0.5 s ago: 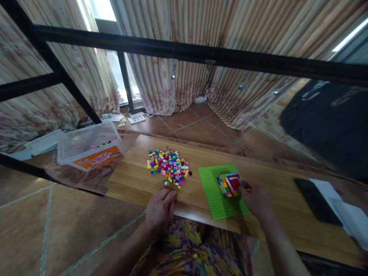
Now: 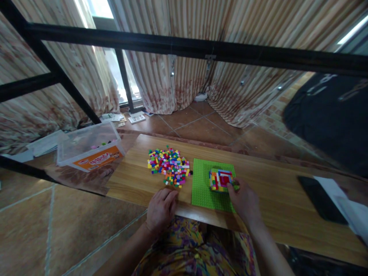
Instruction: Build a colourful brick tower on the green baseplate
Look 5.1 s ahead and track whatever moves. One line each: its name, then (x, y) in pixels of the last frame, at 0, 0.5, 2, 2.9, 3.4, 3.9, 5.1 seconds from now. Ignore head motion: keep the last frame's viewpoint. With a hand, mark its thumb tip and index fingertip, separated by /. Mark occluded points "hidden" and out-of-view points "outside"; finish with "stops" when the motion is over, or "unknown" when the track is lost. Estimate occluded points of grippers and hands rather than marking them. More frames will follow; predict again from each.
small dark brown brick: (191, 172) (191, 173) (219, 182) stops
right hand: (230, 182)/(232, 179) (192, 174)/(190, 171) (221, 185)/(216, 181) stops

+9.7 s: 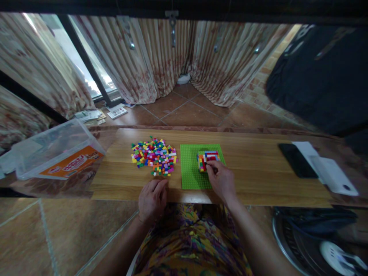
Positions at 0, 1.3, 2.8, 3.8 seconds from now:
small pink brick: (177, 160) (177, 160) hidden (209, 165)
right hand: (208, 165)/(205, 165) (208, 166)/(205, 165) (171, 173)/(168, 173) (210, 164)/(204, 164)

